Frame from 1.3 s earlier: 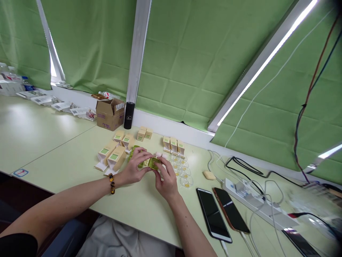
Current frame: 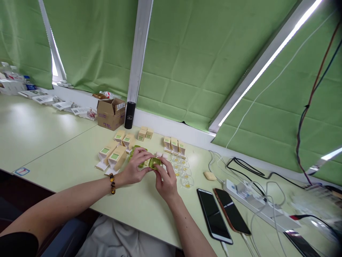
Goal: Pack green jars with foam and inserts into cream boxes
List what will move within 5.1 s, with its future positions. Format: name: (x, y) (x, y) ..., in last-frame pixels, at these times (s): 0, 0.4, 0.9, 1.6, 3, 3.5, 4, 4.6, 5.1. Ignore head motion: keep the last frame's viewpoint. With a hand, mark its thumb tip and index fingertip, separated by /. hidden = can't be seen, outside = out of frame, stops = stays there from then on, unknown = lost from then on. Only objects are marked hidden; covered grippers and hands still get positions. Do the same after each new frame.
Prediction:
green jar base: (155, 163) (155, 163) (155, 163) (154, 162) (151, 158) (150, 154) (150, 155) (150, 155) (152, 158)
white foam piece: hidden hidden hidden hidden (165, 175) (165, 175) (165, 173) (164, 163) (161, 162)
left hand: (152, 167)/(156, 156) (152, 167)/(156, 157) (152, 167)/(156, 157) (153, 164)/(151, 159) (152, 164)/(151, 153) (151, 160)/(149, 149) (151, 162)/(149, 151) (149, 155)/(151, 155) (151, 157)/(152, 154)
right hand: (158, 170)/(153, 165) (158, 170)/(153, 164) (158, 170)/(152, 164) (158, 170)/(162, 157) (167, 163)/(166, 158) (167, 177)/(167, 172) (168, 175)/(166, 171) (167, 163)/(165, 160) (164, 163)/(162, 162)

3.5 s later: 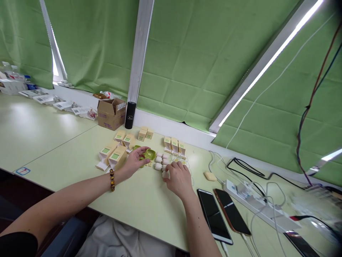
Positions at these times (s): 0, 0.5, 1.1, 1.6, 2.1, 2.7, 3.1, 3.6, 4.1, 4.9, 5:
green jar base: (150, 154) (150, 155) (151, 156) (152, 158) (152, 161) (152, 163) (153, 163) (153, 163) (151, 160) (152, 163) (152, 163)
white foam piece: (165, 175) (165, 173) (164, 163) (161, 162) (159, 163) (158, 164) (159, 165) (158, 164) (156, 162) (156, 166) (156, 165)
left hand: (151, 160)/(149, 149) (151, 162)/(149, 151) (149, 155)/(152, 156) (152, 157)/(152, 154) (154, 162)/(153, 156) (155, 165)/(154, 157) (156, 168)/(154, 159) (157, 172)/(154, 158) (156, 166)/(153, 155) (155, 162)/(152, 169) (156, 164)/(154, 168)
right hand: (167, 177)/(167, 172) (168, 176)/(167, 171) (167, 164)/(166, 160) (165, 163)/(163, 162) (161, 164)/(161, 163) (159, 165)/(160, 164) (159, 165)/(159, 165) (159, 163)/(158, 164) (157, 164)/(160, 160) (156, 169)/(156, 160) (157, 169)/(156, 160)

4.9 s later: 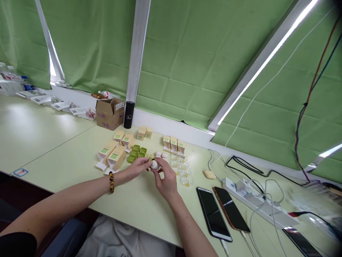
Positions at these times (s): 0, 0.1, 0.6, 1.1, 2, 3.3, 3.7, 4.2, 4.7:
left hand: (153, 161)/(151, 168) (154, 163)/(153, 168) (155, 164)/(155, 166) (156, 164)/(157, 165) (155, 166)/(157, 161) (156, 166)/(156, 166) (155, 165)/(155, 167) (149, 159)/(153, 153) (147, 165)/(157, 160)
right hand: (155, 169)/(155, 160) (156, 169)/(155, 159) (156, 169)/(153, 158) (154, 170)/(154, 159) (156, 171)/(153, 161) (154, 170)/(154, 158) (153, 170)/(154, 158) (155, 165)/(163, 156) (159, 162)/(162, 159)

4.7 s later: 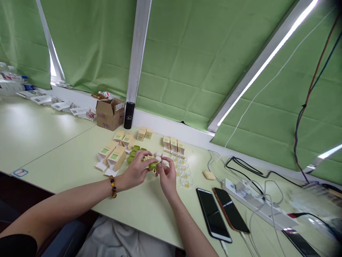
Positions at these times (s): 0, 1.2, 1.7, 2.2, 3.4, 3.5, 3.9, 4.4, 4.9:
green jar base: (153, 166) (146, 157) (146, 157) (146, 157) (144, 155) stops
white foam piece: (158, 160) (150, 156) (149, 154) (149, 154) (146, 153) stops
clear plastic jar cover: (185, 182) hidden (186, 181) (175, 178) (161, 160) (160, 158) (159, 159) (162, 158) (166, 159)
left hand: (147, 166)/(157, 161) (147, 154)/(148, 157) (147, 153)/(148, 156) (146, 153)/(148, 156) (144, 151)/(145, 154) stops
right hand: (159, 162)/(162, 160) (181, 159)/(179, 158) (195, 179)/(189, 178) (180, 178)/(179, 181) (166, 162)/(166, 161) (160, 165)/(163, 162) (156, 166)/(158, 164) (171, 158)/(171, 162) (174, 158)/(174, 160)

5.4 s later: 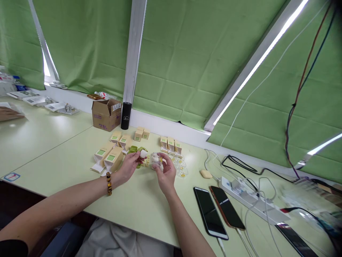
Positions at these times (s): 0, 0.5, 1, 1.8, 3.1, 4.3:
green jar base: (142, 156) (144, 159) (147, 157) (149, 158) stops
white foam piece: (144, 153) (146, 157) (149, 162) (151, 163) hidden hidden
left hand: (141, 152)/(142, 155) (144, 155)/(144, 158) (148, 161)/(146, 155) (150, 163)/(146, 157) (151, 166)/(146, 155) (150, 160)/(148, 155)
right hand: (154, 163)/(160, 155) (149, 167)/(154, 156) (148, 166)/(155, 158) (148, 166)/(155, 159) (150, 166)/(156, 159) (152, 166)/(155, 154)

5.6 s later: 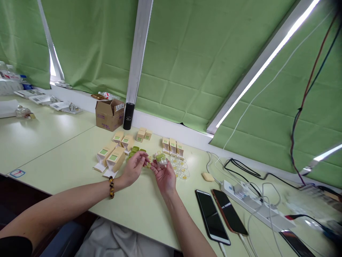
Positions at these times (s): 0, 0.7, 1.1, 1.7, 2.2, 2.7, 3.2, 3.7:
green jar base: (159, 158) (151, 162) (153, 174) (153, 179) stops
white foam piece: (163, 161) (155, 166) hidden hidden hidden hidden hidden hidden
clear plastic jar cover: (163, 162) (156, 167) (155, 171) (152, 177) (150, 183) stops
cream box with green label: (166, 143) (166, 143) (166, 143) (166, 143) (162, 140) (151, 146) (154, 143) (161, 154)
left hand: (146, 157)/(147, 157) (153, 164)/(152, 159) (154, 182)/(154, 173) (153, 187)/(155, 176) (150, 164)/(151, 162) (145, 143)/(147, 147) (151, 147)/(147, 143) (155, 161)/(151, 147)
right hand: (167, 160)/(163, 158) (155, 170)/(160, 158) (174, 161)/(172, 157) (168, 156)/(165, 156) (173, 154)/(166, 146) (158, 175)/(151, 169) (168, 169)/(167, 162) (163, 166)/(168, 154)

